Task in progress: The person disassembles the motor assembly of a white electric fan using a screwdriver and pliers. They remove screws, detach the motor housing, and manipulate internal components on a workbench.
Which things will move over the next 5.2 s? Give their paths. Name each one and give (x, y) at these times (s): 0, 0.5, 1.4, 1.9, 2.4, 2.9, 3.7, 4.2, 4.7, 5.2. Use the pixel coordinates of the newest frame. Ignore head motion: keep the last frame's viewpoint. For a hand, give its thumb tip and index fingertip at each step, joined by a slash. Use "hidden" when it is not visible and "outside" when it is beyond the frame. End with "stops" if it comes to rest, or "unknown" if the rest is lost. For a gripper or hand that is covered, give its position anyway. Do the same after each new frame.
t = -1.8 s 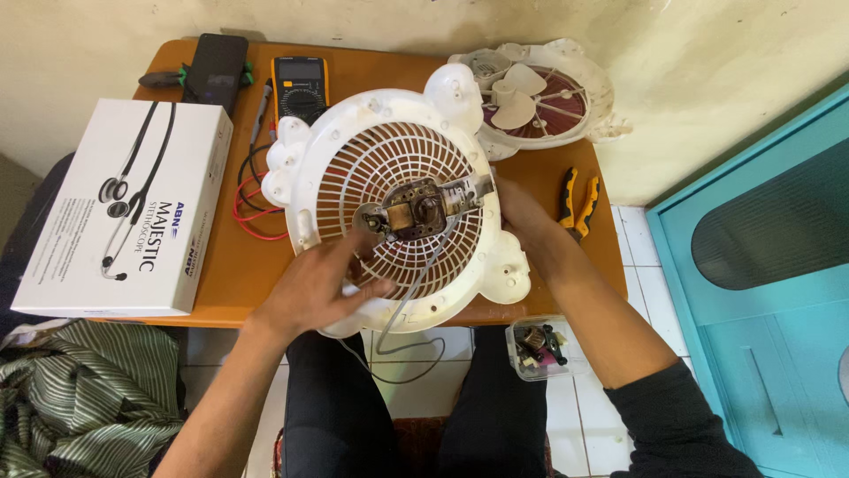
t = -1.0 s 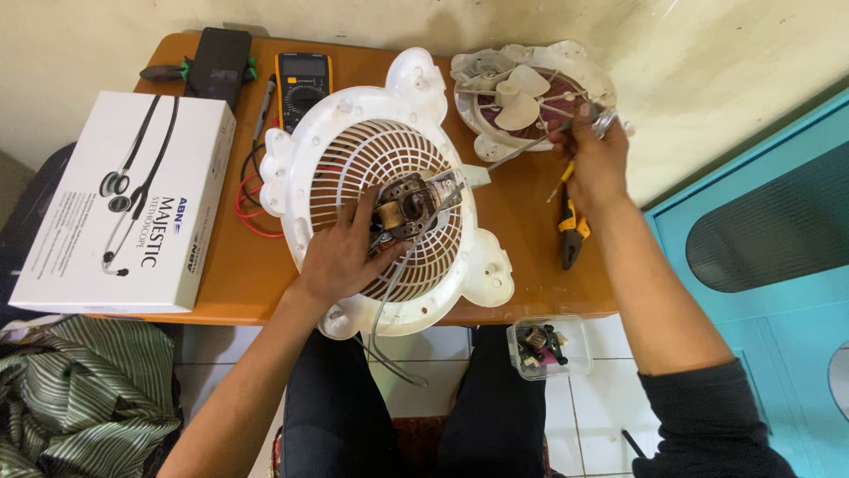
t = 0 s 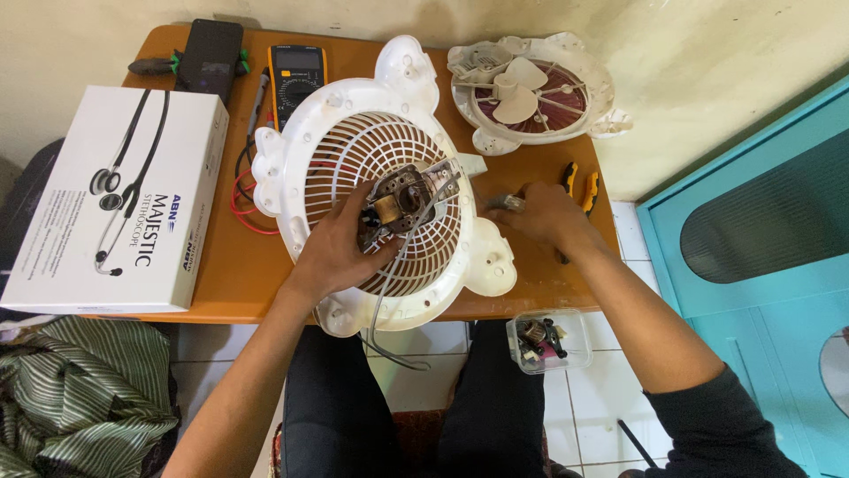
white fan housing with grille: (378, 204) (379, 203) (378, 201) (372, 198) (377, 199) (380, 199) (372, 196) (381, 189) stops
screwdriver with clear handle: (512, 203) (504, 197) (492, 186) (484, 179) hidden hidden (496, 182) (492, 188) (505, 184) (505, 187)
gray power cord: (374, 319) (379, 320) (399, 315) (384, 313) (401, 308) (397, 313) (358, 312) (332, 314) (342, 355) (346, 376)
left hand: (396, 245)/(368, 178) (396, 243)/(368, 178) (395, 238)/(363, 176) (393, 235)/(354, 177) (395, 248)/(356, 175) (397, 245)/(360, 175) (402, 244)/(382, 172) (390, 171)/(391, 149) (444, 170)/(453, 145) (442, 167)/(445, 151)
right hand: (489, 219)/(521, 214) (481, 207)/(497, 179) (486, 222)/(480, 208) (468, 184)/(460, 153) (467, 210)/(464, 180) (467, 194)/(464, 172) (464, 179)/(467, 160) (466, 185)/(469, 173) (485, 184)/(489, 179) (465, 205)/(479, 169)

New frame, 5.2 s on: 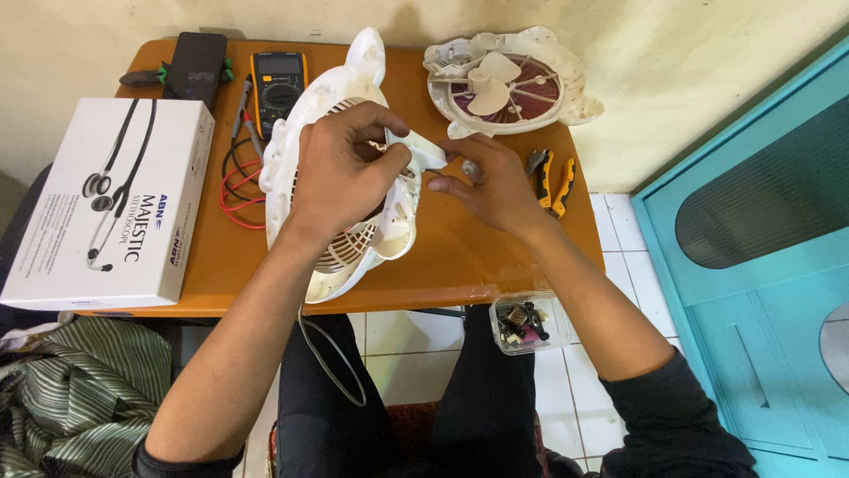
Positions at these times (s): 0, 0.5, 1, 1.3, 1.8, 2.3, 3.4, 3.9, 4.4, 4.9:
white fan housing with grille: (342, 173) (337, 170) (339, 170) (333, 171) (333, 168) (330, 167) (328, 167) (324, 169) stops
screwdriver with clear handle: (471, 170) (472, 191) (466, 164) (474, 176) (460, 162) (456, 160) (470, 182) (461, 157) (472, 156) (478, 189)
gray power cord: (325, 361) (479, 228) (482, 231) (500, 251) (485, 239) (483, 233) (448, 184) (446, 190) (487, 230) (495, 252)
left hand: (397, 150)/(399, 135) (389, 146)/(392, 134) (394, 146)/(395, 134) (384, 140)/(385, 134) (379, 140)/(380, 134) (380, 140)/(381, 135) (374, 143)/(377, 136) stops
right hand: (432, 190)/(444, 155) (457, 203)/(468, 199) (428, 173)/(434, 155) (461, 184)/(465, 171) (431, 174)/(441, 161) (419, 185)/(425, 140) (454, 201)/(462, 190) (423, 179)/(420, 168) (442, 198)/(445, 142) (465, 210)/(484, 187)

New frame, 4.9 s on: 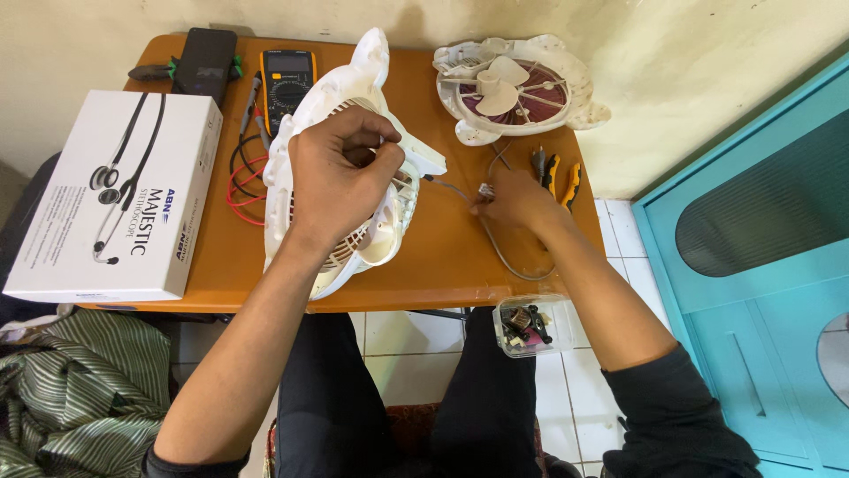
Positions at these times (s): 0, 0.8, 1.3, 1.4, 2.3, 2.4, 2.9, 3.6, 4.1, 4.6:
white fan housing with grille: (344, 170) (346, 172) (369, 184) (374, 183) (392, 191) stops
fan motor with copper coil: hidden hidden (394, 179) (396, 192) (401, 203) (403, 202) (406, 194) (409, 165) (414, 150) (412, 166)
screwdriver with clear handle: (486, 193) (468, 172) (451, 175) (448, 175) (420, 180) (421, 186) (450, 188) (460, 182) (465, 172) (460, 183)
gray power cord: (501, 255) (497, 261) (489, 274) stops
left hand: (391, 143)/(392, 138) (415, 148)/(415, 138) (414, 169)/(420, 142) (388, 176)/(398, 152) (390, 242)/(389, 189) (389, 247)/(389, 184) (395, 233)/(381, 168) (389, 234)/(378, 207) (384, 210)/(381, 200) (388, 219)/(390, 209)
right hand: (472, 213)/(492, 191) (443, 189)/(461, 182) (455, 215)/(451, 197) (464, 209)/(462, 193) (406, 189)/(426, 176) (406, 200)/(424, 172) (418, 181)/(415, 169) (429, 158)/(423, 144) (436, 144)/(427, 127) (432, 157)/(424, 143)

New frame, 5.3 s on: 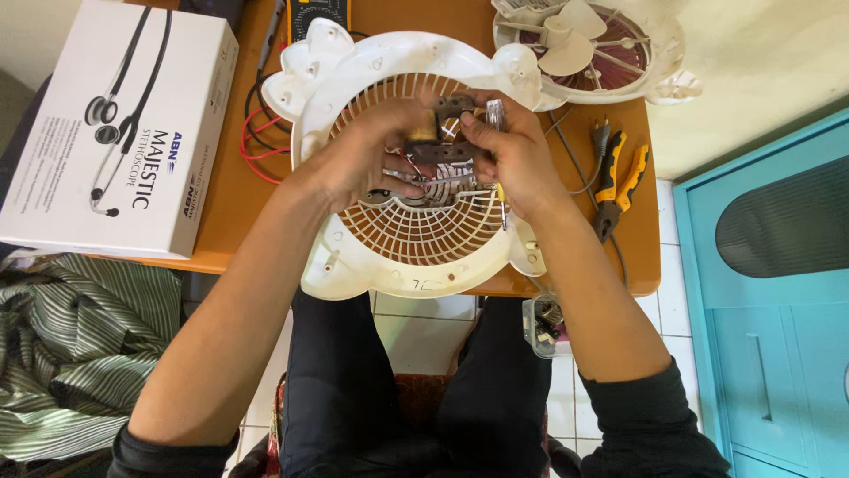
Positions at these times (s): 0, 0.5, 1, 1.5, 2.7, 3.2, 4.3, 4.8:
fan motor with copper coil: (440, 130) (413, 126) (419, 129) (420, 148) (420, 115) (434, 139) (420, 134) (432, 152)
screwdriver with clear handle: (499, 157) (458, 156) hidden hidden (487, 148) (476, 103) (478, 140) (481, 148)
left hand: (425, 115)/(426, 119) (391, 104)/(401, 99) (396, 100)/(408, 106) (404, 138)/(401, 123) (394, 116)/(415, 130) (409, 121)/(406, 120) (411, 160)/(402, 110) (414, 183)/(408, 122)
right hand: (466, 119)/(457, 105) (417, 194)/(419, 151) (401, 190)/(393, 162) (422, 189)/(417, 149) (439, 127)/(437, 110) (448, 122)/(425, 93) (459, 162)/(457, 130) (454, 193)/(442, 132)

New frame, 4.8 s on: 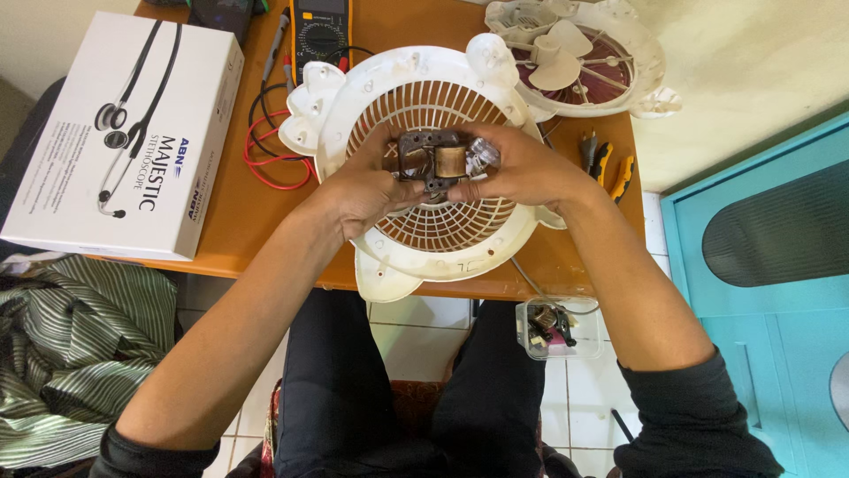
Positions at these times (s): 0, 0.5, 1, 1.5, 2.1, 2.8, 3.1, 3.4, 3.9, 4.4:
fan motor with copper coil: (435, 161) (453, 160) (458, 151) (449, 171) stops
screwdriver with clear handle: (482, 157) (507, 183) (508, 181) (500, 183) (501, 186) (506, 181) (504, 186) (503, 185) (501, 186) (498, 189)
left hand: (418, 189)/(412, 133) (424, 148)/(427, 142) (424, 100)/(435, 143) (431, 120)/(443, 162) (431, 134)/(436, 157) (425, 161)/(433, 160) (424, 155)/(430, 156) (421, 161)/(426, 149) (420, 173)/(433, 162) (432, 163)/(433, 159)
right hand: (456, 198)/(445, 142) (464, 144)/(467, 154) (480, 132)/(480, 146) (462, 143)/(466, 155) (457, 154)/(460, 162) (469, 141)/(468, 151) (466, 145)/(465, 154) (471, 135)/(471, 149) (469, 139)/(467, 154) (462, 148)/(459, 156)

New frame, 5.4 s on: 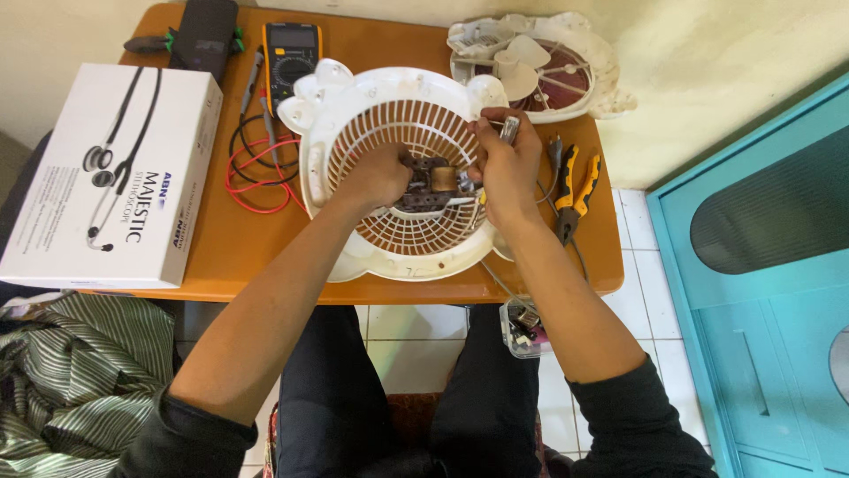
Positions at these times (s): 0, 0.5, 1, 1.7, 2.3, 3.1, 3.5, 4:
white fan housing with grille: (409, 175) (403, 175) (402, 174) (400, 169) (393, 189) stops
screwdriver with clear handle: (495, 166) (491, 165) (485, 161) (476, 182) (621, 339) (622, 379) (645, 392) (605, 396)
black motor bracket: (552, 323) (552, 323) (552, 323) (552, 323) (552, 323) (554, 332) (556, 337) (478, 308)
left hand: (402, 172)/(409, 164) (409, 180)/(392, 159) (406, 179)/(409, 161) (418, 189)/(410, 185) (544, 342)/(553, 327) (572, 343)/(559, 335) (592, 359)/(594, 343) (494, 327)/(490, 313)
right hand: (483, 122)/(485, 116) (470, 126)/(475, 121) (458, 130)/(464, 123) (452, 185)/(456, 176) (586, 317)/(600, 320) (605, 367)/(599, 357) (626, 378)/(625, 356) (574, 360)/(584, 357)

